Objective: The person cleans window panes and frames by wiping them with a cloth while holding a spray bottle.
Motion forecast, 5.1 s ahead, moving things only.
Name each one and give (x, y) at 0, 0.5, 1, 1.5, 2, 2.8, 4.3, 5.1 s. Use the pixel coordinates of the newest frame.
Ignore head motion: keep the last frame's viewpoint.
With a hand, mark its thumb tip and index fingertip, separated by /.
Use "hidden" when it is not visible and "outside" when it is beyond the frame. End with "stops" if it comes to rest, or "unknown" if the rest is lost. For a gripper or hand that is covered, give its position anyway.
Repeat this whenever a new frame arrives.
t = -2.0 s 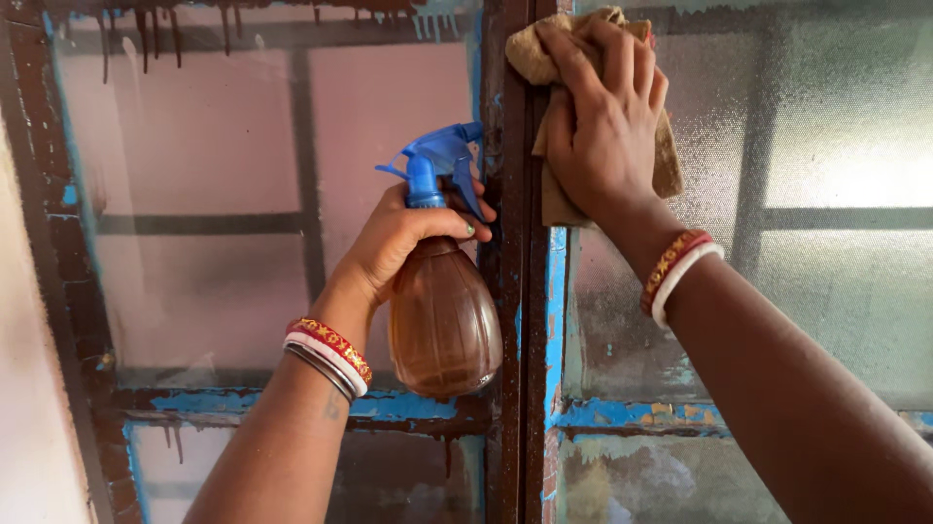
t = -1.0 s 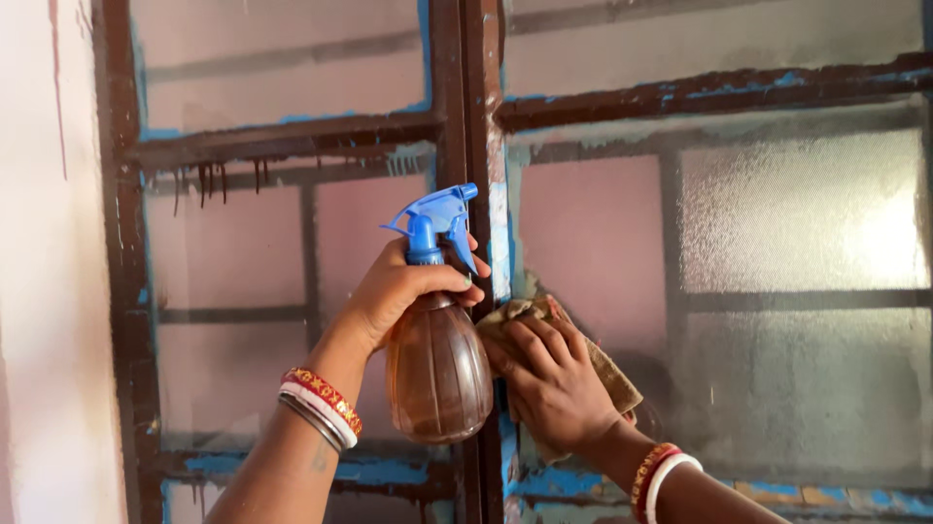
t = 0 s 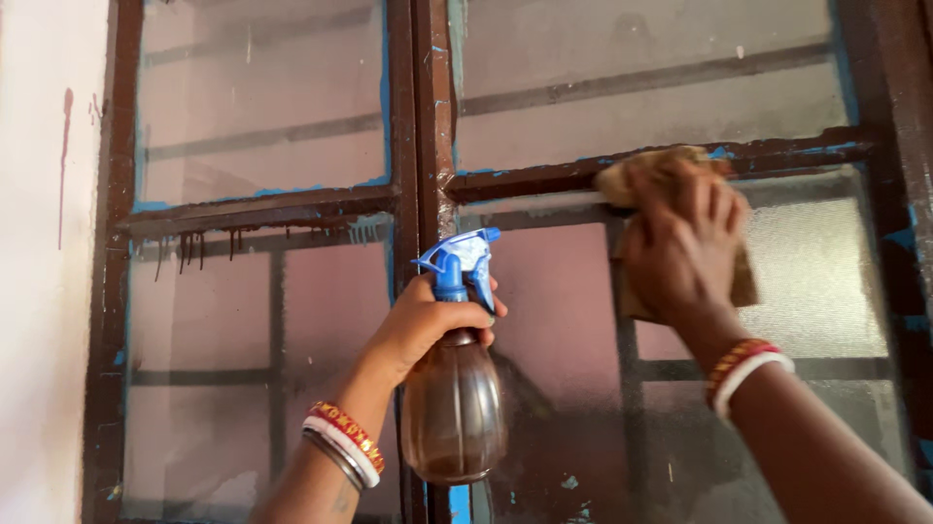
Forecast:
brown spray bottle with blue trigger: (455, 367) (498, 363) (409, 390) (370, 405) (363, 413) (344, 401) (367, 439) (385, 471)
tan cleaning cloth: (678, 230) (755, 246) (514, 259) (493, 253) (475, 340) (488, 328) (750, 268) (522, 427)
left hand: (485, 315)/(489, 289) (523, 305)/(517, 287) (430, 332)/(432, 307) (393, 350)/(400, 323) (388, 361)/(396, 334) (367, 348)/(373, 323) (390, 387)/(397, 357) (411, 413)/(418, 382)
right hand: (633, 225)/(632, 171) (726, 219)/(739, 173) (480, 253)/(477, 199) (473, 248)/(465, 199) (439, 336)/(427, 284) (457, 336)/(439, 284) (721, 240)/(759, 202) (488, 440)/(463, 390)

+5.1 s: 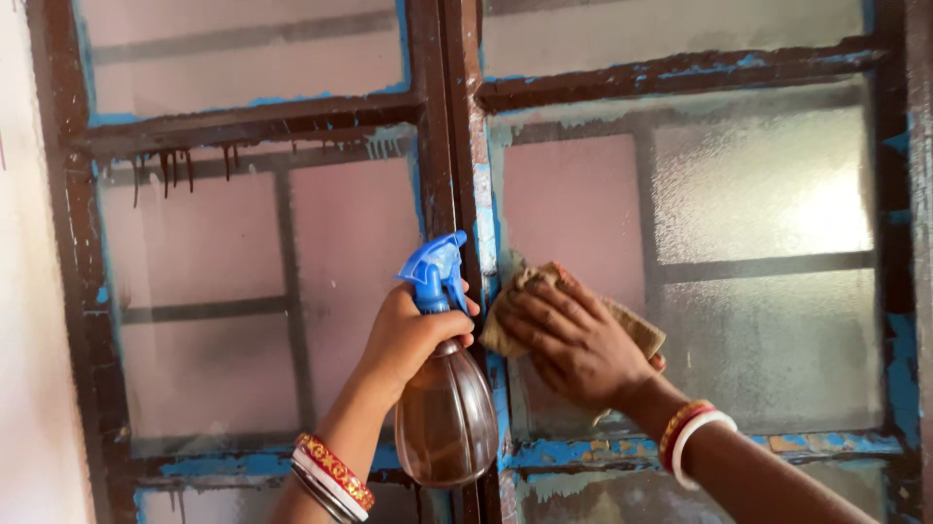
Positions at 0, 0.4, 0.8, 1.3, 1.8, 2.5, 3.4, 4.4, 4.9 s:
brown spray bottle with blue trigger: (443, 374) (427, 386) (412, 359) (395, 355) (389, 419) (390, 390) (388, 416) stops
tan cleaning cloth: (566, 327) (573, 291) (558, 182) (479, 181) (495, 253) (496, 276) (498, 273) (499, 280) (492, 230)
left hand: (465, 319)/(465, 292) (448, 333)/(448, 303) (449, 301)/(446, 277) (428, 296)/(416, 275) (420, 365)/(416, 351) (413, 341)/(411, 319) (403, 367)/(401, 339) (401, 367)/(400, 353) (400, 368)/(399, 348)
right hand: (531, 343)/(506, 298) (535, 284)/(533, 229) (527, 161)/(528, 116) (456, 179)/(441, 133) (467, 246)/(450, 215) (469, 275)/(450, 233) (468, 273)/(450, 231) (473, 284)/(450, 241) (463, 223)/(446, 176)

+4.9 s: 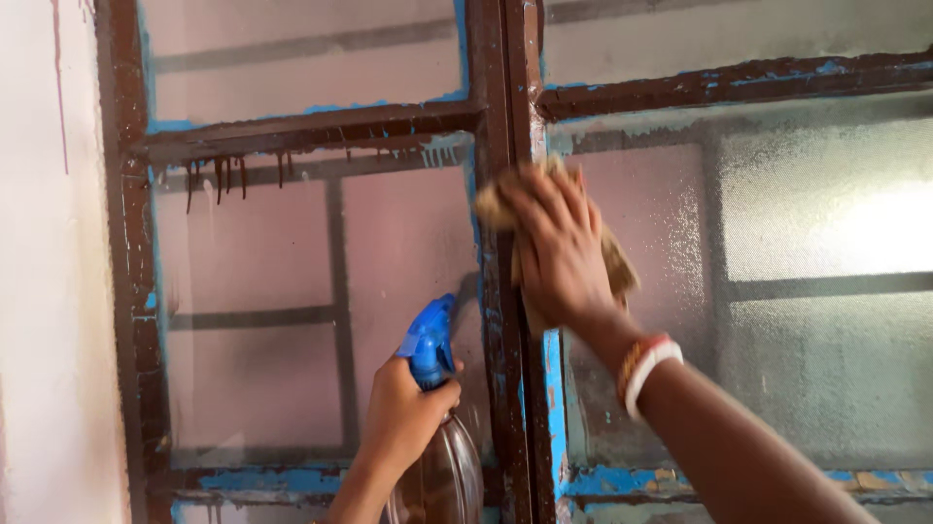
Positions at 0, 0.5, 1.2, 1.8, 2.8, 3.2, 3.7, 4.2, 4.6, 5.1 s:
brown spray bottle with blue trigger: (437, 428) (436, 428) (434, 428) (445, 450) (495, 497) (526, 475) (533, 467) (479, 502) outside outside
tan cleaning cloth: (555, 240) (558, 271) (548, 223) (567, 399) (620, 371) (671, 257) (627, 271) (581, 406) (580, 367) (587, 341)
left hand: (454, 383)/(452, 362) (457, 381)/(456, 367) (457, 379)/(455, 361) (466, 400)/(465, 379) (519, 441)/(513, 406) (552, 413)/(542, 392) (552, 407)/(535, 384) (495, 452)/(484, 418) (481, 481)/(469, 440) (481, 507)/(471, 461)
right hand: (524, 233)/(508, 184) (524, 268)/(505, 217) (524, 220)/(511, 172) (536, 412)/(514, 364) (583, 392)/(551, 342) (631, 255)/(622, 208) (595, 269)/(579, 228) (546, 426)/(515, 377) (551, 371)/(537, 337) (559, 360)/(539, 325)

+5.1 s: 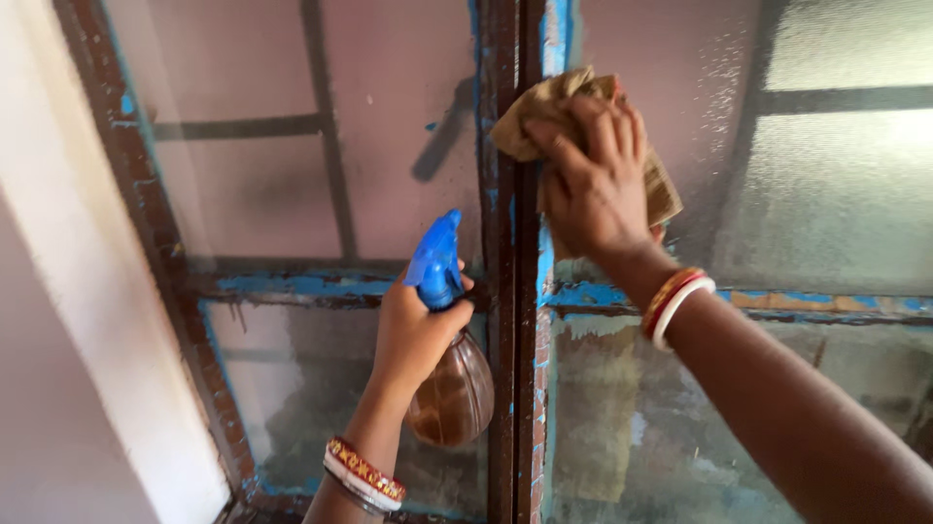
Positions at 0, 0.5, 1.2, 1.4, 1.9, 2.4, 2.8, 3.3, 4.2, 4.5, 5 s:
brown spray bottle with blue trigger: (446, 342) (458, 354) (457, 351) (453, 357) (451, 371) (458, 363) (477, 352) (497, 354) (508, 364) (508, 359) (512, 338)
tan cleaning cloth: (586, 153) (584, 224) (577, 233) (573, 277) (579, 264) (602, 86) (584, 239) (590, 174) (593, 236) (589, 161) (589, 154)
left hand: (466, 305)/(458, 268) (480, 313)/(474, 276) (476, 307)/(468, 272) (469, 317)/(462, 280) (466, 329)/(455, 292) (472, 323)/(459, 286) (490, 314)/(476, 275) (511, 318)/(497, 278) (522, 322)/(507, 280) (523, 318)/(507, 277) (526, 297)/(510, 256)
right hand: (553, 175)/(535, 134) (546, 249)/(521, 218) (547, 256)/(518, 225) (545, 291)/(521, 264) (552, 278)/(527, 252) (580, 87)/(553, 44) (558, 257)/(533, 231) (558, 188)/(530, 165) (565, 269)/(522, 238) (554, 185)/(526, 151) (559, 185)/(521, 147)

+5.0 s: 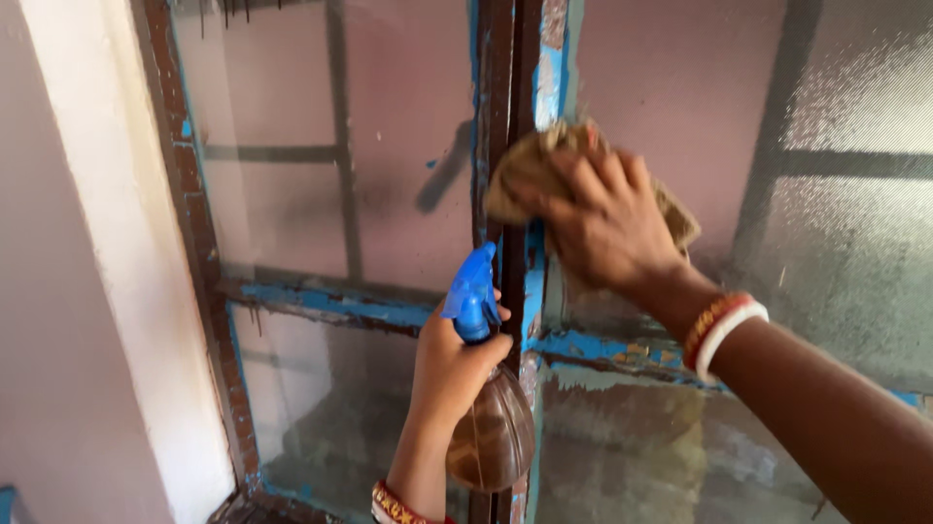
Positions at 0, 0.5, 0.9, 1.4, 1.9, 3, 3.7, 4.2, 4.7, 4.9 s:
brown spray bottle with blue trigger: (484, 380) (486, 333) (469, 278) (489, 260) (531, 248) (673, 209) outside outside (915, 334) (908, 355)
tan cleaning cloth: (586, 201) (595, 114) (592, 221) (747, 17) (905, 33) outside outside outside outside outside
left hand: (504, 340)/(495, 296) (511, 290)/(503, 246) (499, 230)/(495, 184) (524, 209)/(522, 169) (566, 193)/(566, 153) (732, 143)/(725, 106) outside outside outside outside
right hand: (555, 228)/(516, 189) (556, 125)/(527, 73) (556, 244)/(515, 191) (695, 22)/outside (861, 17)/outside outside outside outside outside outside

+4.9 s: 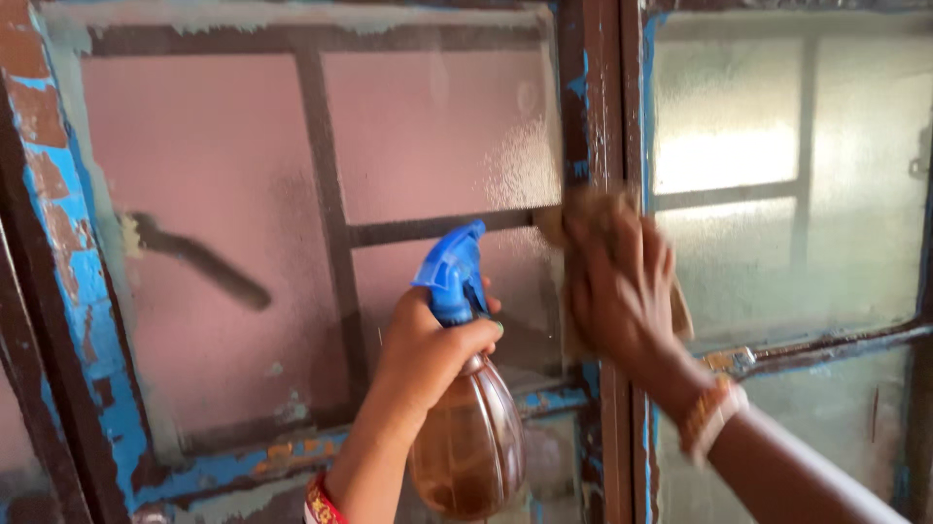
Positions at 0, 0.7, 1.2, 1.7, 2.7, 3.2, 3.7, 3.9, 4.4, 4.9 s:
brown spray bottle with blue trigger: (464, 386) (382, 484) (339, 509) (325, 481) (304, 425) (233, 407) (146, 409) (112, 403) outside outside
tan cleaning cloth: (612, 274) (610, 276) (611, 287) (606, 180) (611, 309) (605, 282) (597, 245) (586, 229) (358, 233) (381, 175)
left hand: (493, 327)/(486, 289) (404, 420)/(384, 369) (359, 446)/(336, 400) (349, 438)/(323, 391) (334, 359)/(327, 316) (269, 336)/(263, 294) (185, 338)/(188, 290) (151, 334)/(159, 283) (12, 330)/(23, 272) outside
right hand: (578, 268)/(575, 215) (580, 274)/(578, 225) (575, 283)/(580, 245) (576, 180)/(578, 139) (572, 301)/(577, 247) (567, 271)/(575, 223) (566, 234)/(577, 194) (560, 217)/(574, 176) (336, 234)/(313, 177) (363, 163)/(370, 95)

